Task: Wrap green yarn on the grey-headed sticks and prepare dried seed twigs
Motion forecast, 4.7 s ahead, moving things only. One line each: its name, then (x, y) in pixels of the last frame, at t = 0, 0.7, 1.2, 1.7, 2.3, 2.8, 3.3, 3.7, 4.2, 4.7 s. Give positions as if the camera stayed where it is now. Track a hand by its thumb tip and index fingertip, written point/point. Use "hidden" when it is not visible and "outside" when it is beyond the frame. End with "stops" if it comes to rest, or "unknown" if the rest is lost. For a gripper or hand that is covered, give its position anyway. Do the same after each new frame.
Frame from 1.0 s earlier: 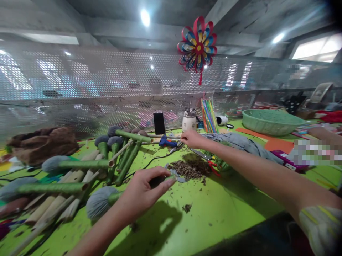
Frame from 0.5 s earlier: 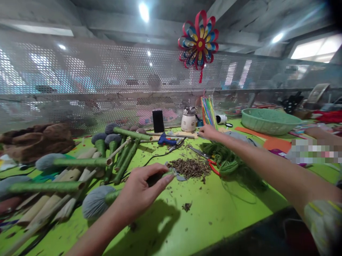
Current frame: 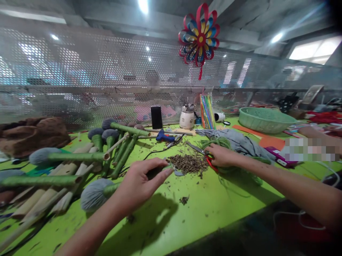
green yarn-wrapped stick with grey head: (110, 191) (113, 189) (111, 191) (114, 188) (114, 174) (123, 173) (122, 174) (125, 174) stops
scissors with red and yellow handles: (205, 154) (205, 154) (209, 156) (218, 146) (222, 180) (212, 181) (211, 182) (213, 184) (212, 180) (214, 181)
bundle of green yarn: (229, 154) (240, 151) (236, 152) stops
left hand: (170, 173)/(169, 171) (173, 174)/(171, 171) (172, 174)/(171, 172) (167, 178)/(170, 170) (167, 187)/(172, 182) (172, 190)/(174, 185) (170, 188)/(172, 185) (170, 190)/(173, 186) (172, 190)/(174, 188) (173, 191)/(175, 189)
right hand: (211, 160)/(206, 154) (241, 136)/(237, 134) (219, 163)/(210, 153) (220, 150)/(212, 139) (227, 194)/(214, 174) (222, 198)/(210, 181) (219, 196)/(209, 184) (219, 200)/(208, 186) (216, 192)/(207, 181) (218, 193)/(206, 181)

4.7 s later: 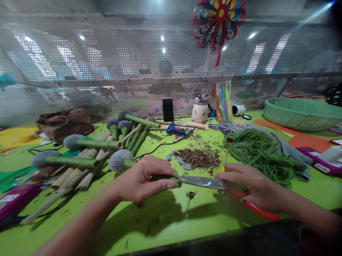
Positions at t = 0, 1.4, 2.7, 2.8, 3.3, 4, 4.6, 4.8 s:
green yarn-wrapped stick with grey head: (130, 164) (130, 165) (128, 166) (128, 167) (128, 167) (125, 173) stops
left hand: (177, 186)/(180, 184) (174, 191)/(180, 189) (173, 186)/(178, 187) (174, 190)/(179, 186) (175, 191)/(175, 192) (177, 198)/(175, 200) (176, 201)/(178, 206) (176, 202)/(178, 206)
right hand: (229, 193)/(216, 179) (227, 188)/(209, 180) (230, 184)/(212, 174) (231, 182)/(213, 173) (233, 179)/(215, 170) (233, 180)/(216, 173) (234, 185)/(212, 178) (234, 186)/(213, 180)

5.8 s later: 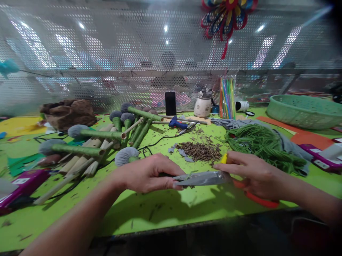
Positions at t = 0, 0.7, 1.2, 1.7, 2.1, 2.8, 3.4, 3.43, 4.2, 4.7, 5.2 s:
green yarn-wrapped stick with grey head: (134, 159) (134, 159) (137, 154) (138, 163) (125, 167) (118, 163) (122, 163) (122, 162) stops
scissors with red and yellow handles: (223, 177) (225, 149) (225, 139) (226, 140) (224, 137) stops
blue hot glue gun: (177, 124) (177, 124) (177, 124) (177, 124) (177, 124) (180, 112) (208, 134) (209, 134) (210, 142) stops
left hand: (180, 189)/(180, 195) (185, 184)/(192, 180) (189, 181)/(196, 174) (189, 172)/(197, 164) (181, 157)/(184, 153) (173, 147)/(175, 144) (175, 150)/(177, 146) (175, 150)/(177, 146) (175, 153)/(179, 149) stops
right hand: (233, 176)/(215, 170) (219, 154)/(218, 145) (225, 141)/(226, 134) (226, 142)/(229, 139) (193, 126)/(193, 126) (183, 118)/(185, 119) (213, 146)/(208, 152) (213, 147)/(208, 152) (212, 156)/(209, 158) (212, 156)/(207, 157) (213, 157)/(211, 158)

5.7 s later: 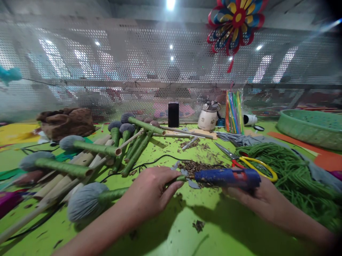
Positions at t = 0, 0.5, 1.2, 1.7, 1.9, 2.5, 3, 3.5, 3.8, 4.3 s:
blue hot glue gun: (230, 178) (230, 179) (230, 180) (231, 177) (230, 181) (226, 177) (223, 173) (229, 168) (224, 172) (222, 168)
left hand: (181, 184)/(184, 180) (181, 184)/(183, 181) (182, 184)/(183, 181) (180, 185)/(184, 181) (180, 186)/(184, 181) (179, 185)/(175, 185) stops
right hand: (229, 190)/(223, 188) (229, 192)/(224, 188) (229, 194)/(225, 189) (228, 191)/(224, 189) (229, 195)/(223, 188) (226, 190)/(224, 192) (224, 183)/(225, 194) (228, 178)/(226, 191) (225, 181)/(226, 195) (226, 173)/(221, 186)

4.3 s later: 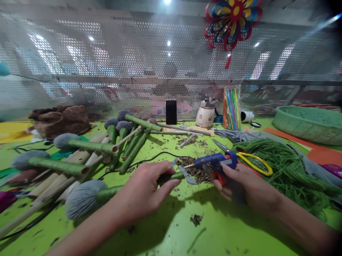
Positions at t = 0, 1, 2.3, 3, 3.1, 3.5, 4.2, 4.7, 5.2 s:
blue hot glue gun: (218, 163) (217, 163) (218, 166) (219, 164) (220, 165) (218, 163) (216, 166) (222, 142) (179, 125)
left hand: (177, 181)/(173, 182) (177, 181)/(172, 181) (177, 179)/(174, 180) (177, 181)/(172, 181) (177, 181)/(173, 181) (178, 183)/(173, 182) (177, 181)/(173, 180) (178, 181)/(176, 178) (179, 194)/(177, 193)
right hand: (222, 168)/(217, 181) (221, 169)/(217, 182) (222, 171)/(218, 187) (222, 170)/(218, 184) (222, 171)/(218, 186) (221, 170)/(219, 184) (219, 171)/(217, 187) (215, 149)/(217, 158) (186, 129)/(183, 126)

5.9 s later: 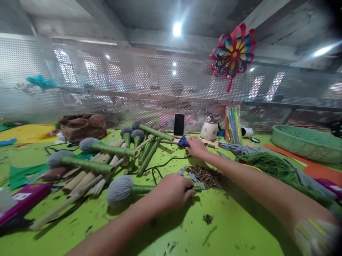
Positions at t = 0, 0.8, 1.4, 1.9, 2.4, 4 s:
green yarn-wrapped stick with grey head: (142, 189) (156, 182) (168, 185) (191, 165) (191, 165) (179, 161)
left hand: (195, 192)/(190, 196) (205, 214)/(200, 212) (215, 230)/(215, 219) (185, 164)/(187, 172) (192, 163)/(195, 158) (184, 158)/(181, 159)
right hand: (187, 148)/(188, 144) (207, 214)/(200, 211) (222, 225)/(216, 238) (213, 198)/(211, 205) (210, 197)/(206, 207) (207, 193)/(200, 194)

